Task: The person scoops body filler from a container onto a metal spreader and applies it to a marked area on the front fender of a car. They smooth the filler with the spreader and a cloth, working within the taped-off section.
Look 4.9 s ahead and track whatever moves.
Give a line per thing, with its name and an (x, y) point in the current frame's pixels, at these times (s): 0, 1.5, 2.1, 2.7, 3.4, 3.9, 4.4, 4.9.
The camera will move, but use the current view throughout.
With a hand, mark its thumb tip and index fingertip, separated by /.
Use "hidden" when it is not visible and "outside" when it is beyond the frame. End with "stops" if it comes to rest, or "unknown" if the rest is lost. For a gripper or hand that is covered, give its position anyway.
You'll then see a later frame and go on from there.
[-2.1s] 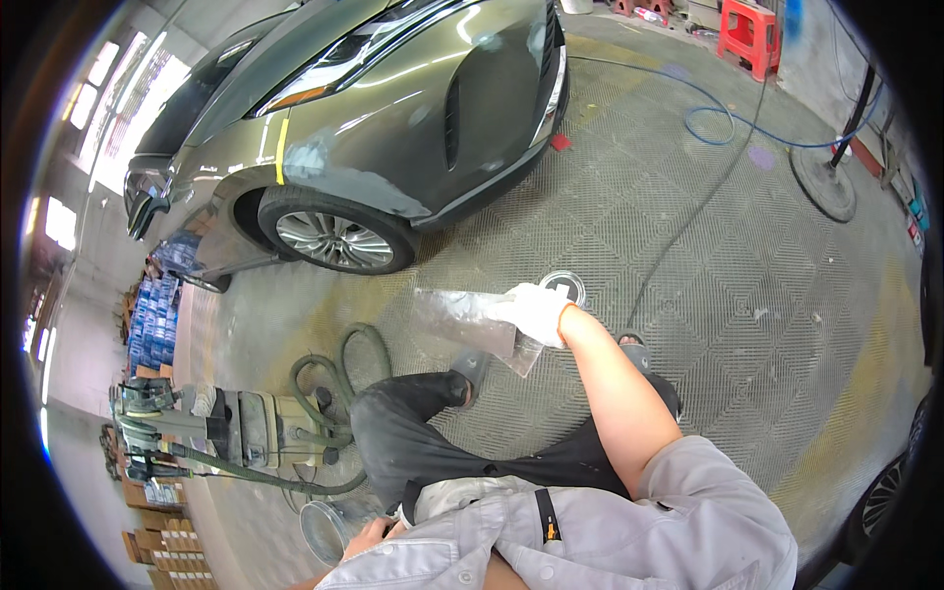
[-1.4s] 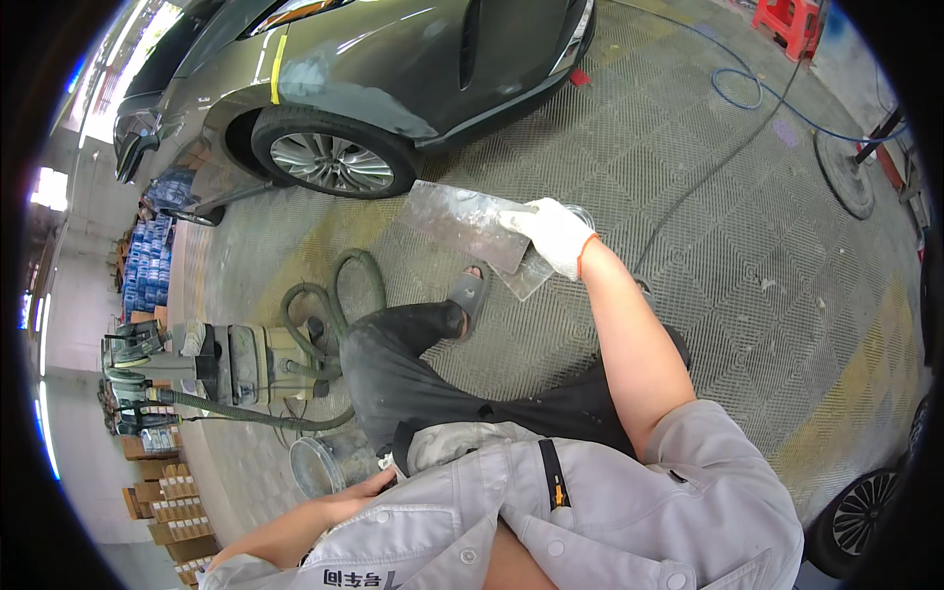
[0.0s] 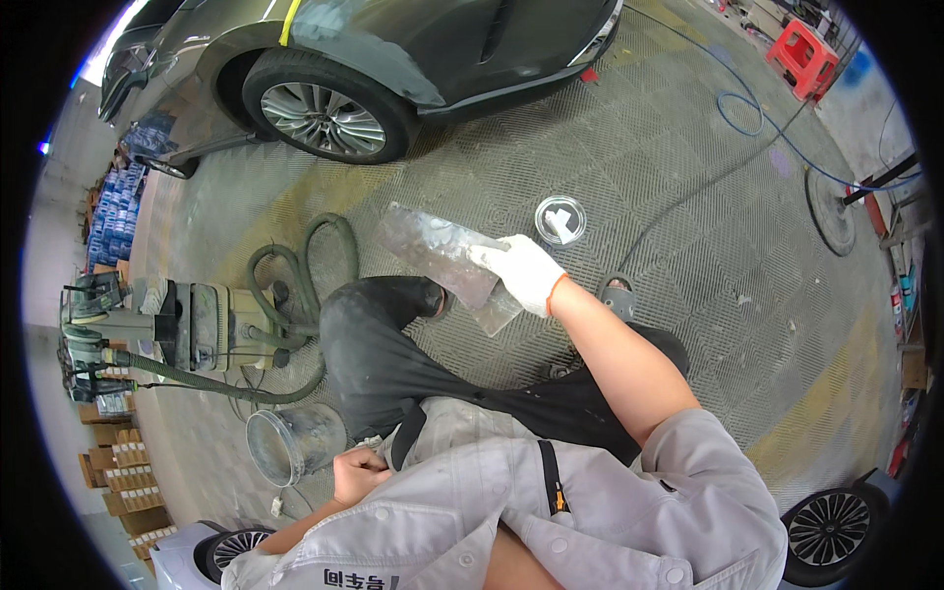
long metal spreader blade: (440, 252) (444, 209) (446, 213) (450, 220) (440, 215) (446, 219) (437, 232) (433, 235)
small metal putty scraper: (497, 308) (506, 260) (506, 259) (504, 264) (504, 265) (490, 260) (488, 263) (480, 264)
left hand: (388, 474)/(380, 467) (430, 196)/(437, 198) (430, 200)/(435, 205) (438, 202)/(443, 204) (430, 201)/(433, 205) (435, 202)/(438, 204) (422, 215)/(427, 214) (418, 215)/(421, 212)
right hand: (473, 257)/(468, 265) (498, 235)/(506, 235) (497, 233)/(502, 233) (499, 235)/(508, 234) (496, 240)/(502, 237) (489, 228)/(494, 229) (478, 235)/(487, 233) (476, 231)/(472, 235)

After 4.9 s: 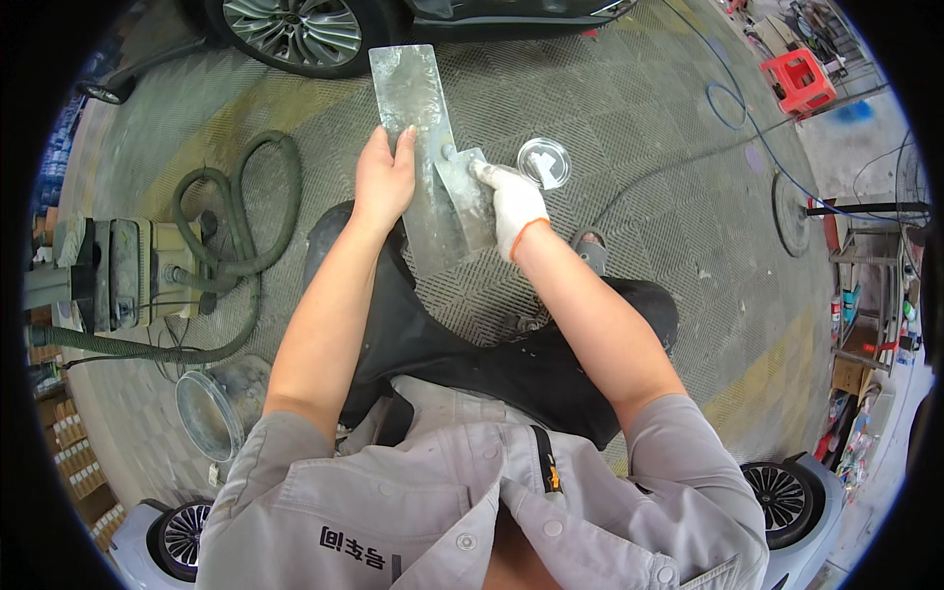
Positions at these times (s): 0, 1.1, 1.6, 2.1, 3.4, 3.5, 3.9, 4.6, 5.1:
long metal spreader blade: (422, 158) (405, 137) (405, 144) (462, 157) (417, 137) (412, 134) (435, 133) (424, 132) (402, 139)
small metal putty scraper: (474, 199) (480, 193) (480, 209) (506, 183) (489, 176) (488, 175) (485, 169) (479, 167) (481, 178)
left hand: (410, 130)/(410, 129) (390, 118)/(390, 125) (393, 122)/(408, 138) (448, 137)/(438, 155) (469, 168)/(455, 151) (468, 169)/(457, 151) (468, 172)/(458, 157) (464, 175)/(454, 160) (454, 158)/(442, 145)
right hand: (478, 160)/(467, 164) (488, 155)/(491, 158) (473, 182)/(482, 176) (506, 152)/(508, 151) (489, 157)/(498, 144) (491, 157)/(498, 145) (488, 163)/(495, 153) (483, 161)/(491, 152) (489, 160)/(498, 159)

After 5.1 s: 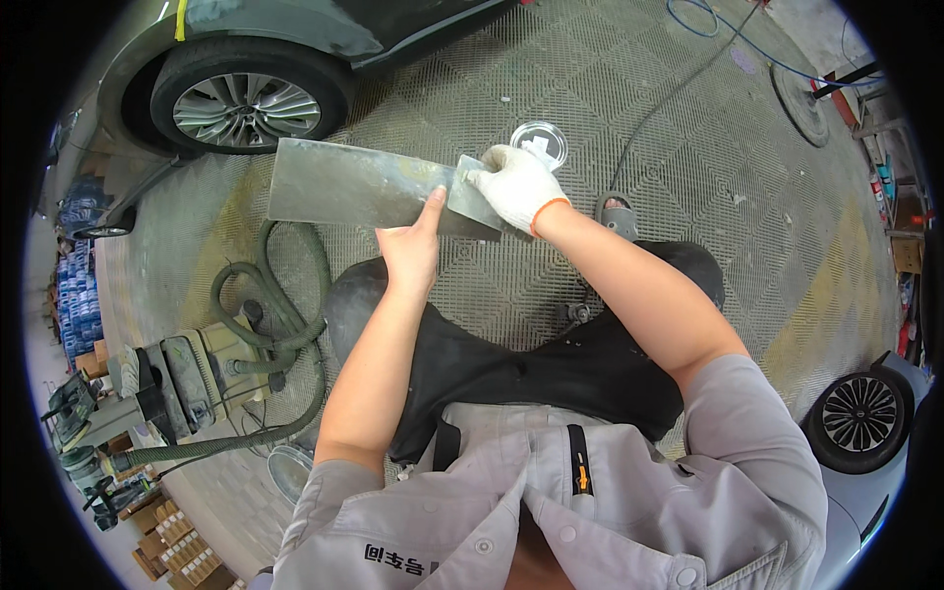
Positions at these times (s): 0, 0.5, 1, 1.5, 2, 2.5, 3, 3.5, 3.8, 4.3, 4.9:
long metal spreader blade: (381, 189) (388, 179) (405, 171) (424, 173) (424, 160) (444, 235) (468, 195) (386, 157) (437, 158) (456, 169) (419, 189)
small metal putty scraper: (472, 193) (475, 200) (471, 200) (467, 200) (492, 169) (517, 139) (430, 259) (492, 253) (516, 148) (498, 163) (469, 184)
left hand: (435, 187)/(421, 178) (456, 202)/(442, 189) (461, 211)/(446, 201) (462, 215)/(448, 207) (438, 186)/(433, 187) (446, 228)/(463, 250) (433, 187)/(469, 196) (379, 169)/(385, 165) (429, 199)/(411, 202) (445, 205)/(425, 213) (415, 184)/(410, 181)
right hand: (471, 174)/(482, 167) (472, 186)/(478, 178) (474, 192)/(483, 185) (477, 195)/(480, 185) (487, 144)/(490, 141) (513, 127)/(523, 121) (439, 234)/(441, 219) (477, 220)/(478, 223) (512, 118)/(501, 127) (493, 130)/(492, 130) (469, 195)/(481, 192)

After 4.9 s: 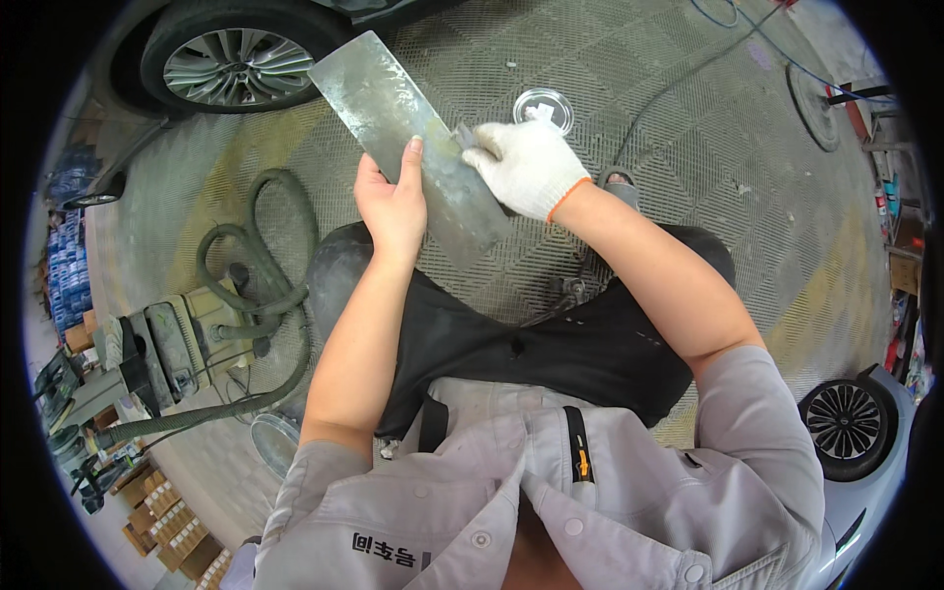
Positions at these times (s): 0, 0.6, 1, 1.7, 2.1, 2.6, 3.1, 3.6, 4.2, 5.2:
long metal spreader blade: (416, 147) (431, 157) (435, 155) (429, 142) (427, 136) (423, 129) (425, 127) (436, 114) (450, 139) (409, 158)
small metal putty scraper: (470, 145) (495, 156) (495, 166) (491, 141) (483, 145) (514, 127) (495, 124) (521, 200) (509, 116) (466, 165)
left hand: (412, 142)/(407, 139) (427, 142)/(422, 137) (437, 149)/(421, 149) (425, 131)/(414, 131) (438, 140)/(421, 138) (419, 120)/(410, 120) (416, 121)/(413, 125) (432, 128)/(413, 126) (443, 167)/(435, 169) (441, 179)/(424, 164)
right hand: (470, 156)/(482, 155) (495, 124)/(490, 120) (469, 180)/(470, 176) (477, 144)/(463, 139) (470, 172)/(475, 163) (509, 101)/(512, 80) (480, 139)/(474, 120) (471, 166)/(468, 173) (499, 83)/(494, 75) (530, 52)/(502, 86)

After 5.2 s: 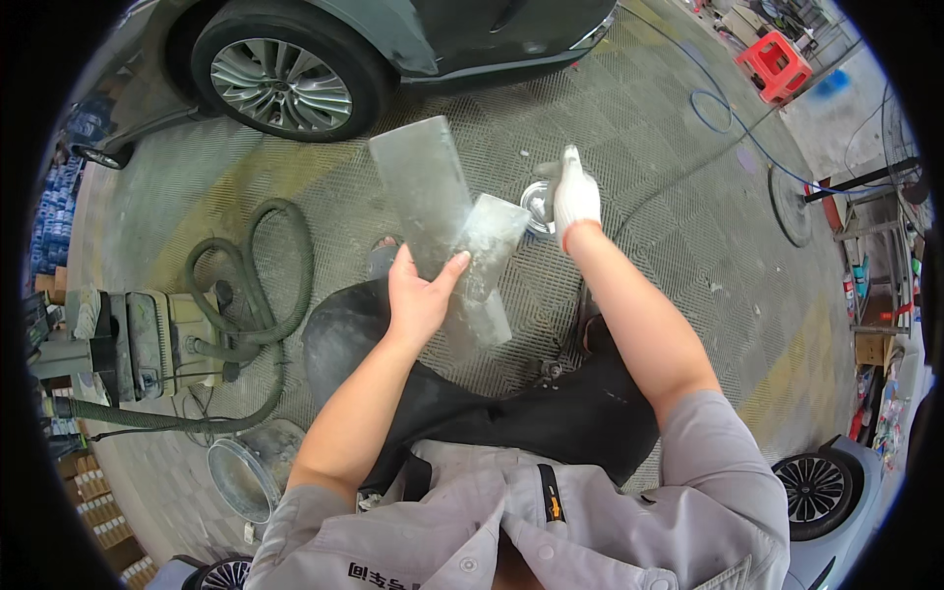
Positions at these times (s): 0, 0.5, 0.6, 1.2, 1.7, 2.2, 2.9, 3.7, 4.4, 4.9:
long metal spreader blade: (438, 229) (448, 236) (447, 235) (448, 236) (451, 247) (448, 238) (426, 206) (485, 254) (424, 198) (499, 249)
small metal putty scraper: (487, 246) (508, 216) (501, 235) (500, 240) (508, 297) (511, 315) (499, 294) (526, 274) (527, 269) (559, 187)
left hand: (464, 255)/(449, 238) (438, 225)/(442, 225) (435, 227)/(440, 226) (441, 229)/(440, 228) (453, 243)/(450, 241) (445, 229)/(444, 232) (407, 208)/(421, 227) (460, 222)/(473, 251) (401, 189)/(413, 196) (489, 252)/(479, 257)
right hand: (558, 153)/(525, 178) (506, 226)/(506, 220) (494, 248)/(493, 242) (496, 234)/(489, 222) (479, 282)/(479, 285) (476, 296)/(474, 287) (494, 271)/(491, 259) (503, 228)/(500, 245) (522, 235)/(510, 240) (583, 162)/(571, 160)

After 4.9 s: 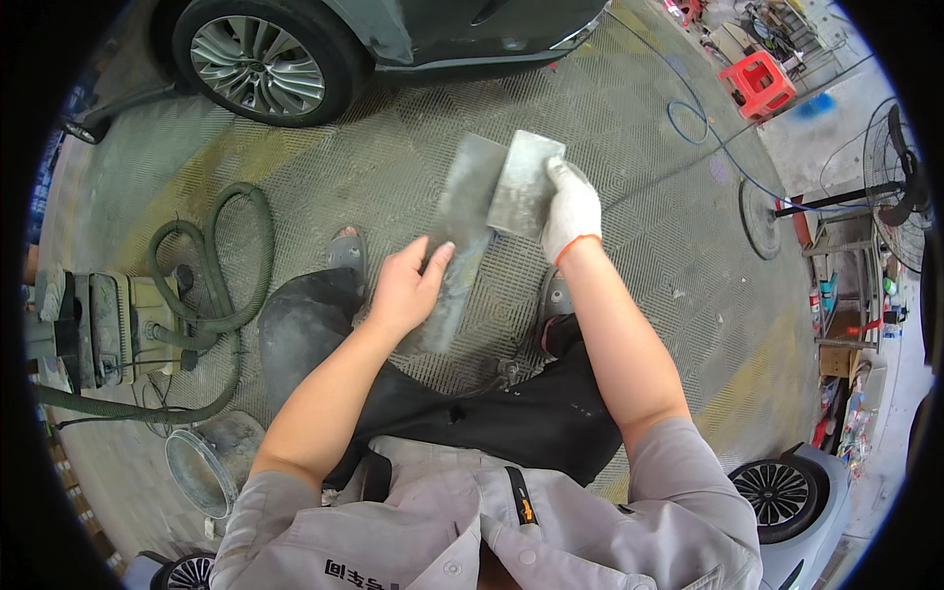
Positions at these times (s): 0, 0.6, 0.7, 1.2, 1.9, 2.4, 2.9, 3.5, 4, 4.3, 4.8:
long metal spreader blade: (459, 243) (434, 232) (450, 252) (422, 242) (408, 219) (403, 213) (427, 246) (424, 248) (400, 200) (390, 212) (388, 149)
small metal putty scraper: (524, 184) (460, 240) (463, 253) (448, 229) (464, 235) (455, 314) (463, 310) (490, 207) (450, 251) (430, 228) (410, 165)
left hand: (447, 246)/(438, 251) (442, 259)/(438, 245) (454, 274)/(448, 258) (417, 231)/(422, 231) (393, 202)/(400, 208) (391, 208)/(395, 214) (412, 207)/(437, 228) (420, 211)/(427, 241) (386, 204)/(376, 236) (376, 225)/(378, 253) (296, 52)/(277, 1)
right hand: (551, 160)/(539, 158) (530, 149)/(509, 170) (493, 170)/(496, 175) (457, 214)/(453, 210) (455, 242)/(446, 230) (457, 329)/(448, 315) (449, 258)/(447, 256) (493, 203)/(500, 200) (457, 230)/(460, 227) (436, 209)/(441, 197) (418, 144)/(427, 142)

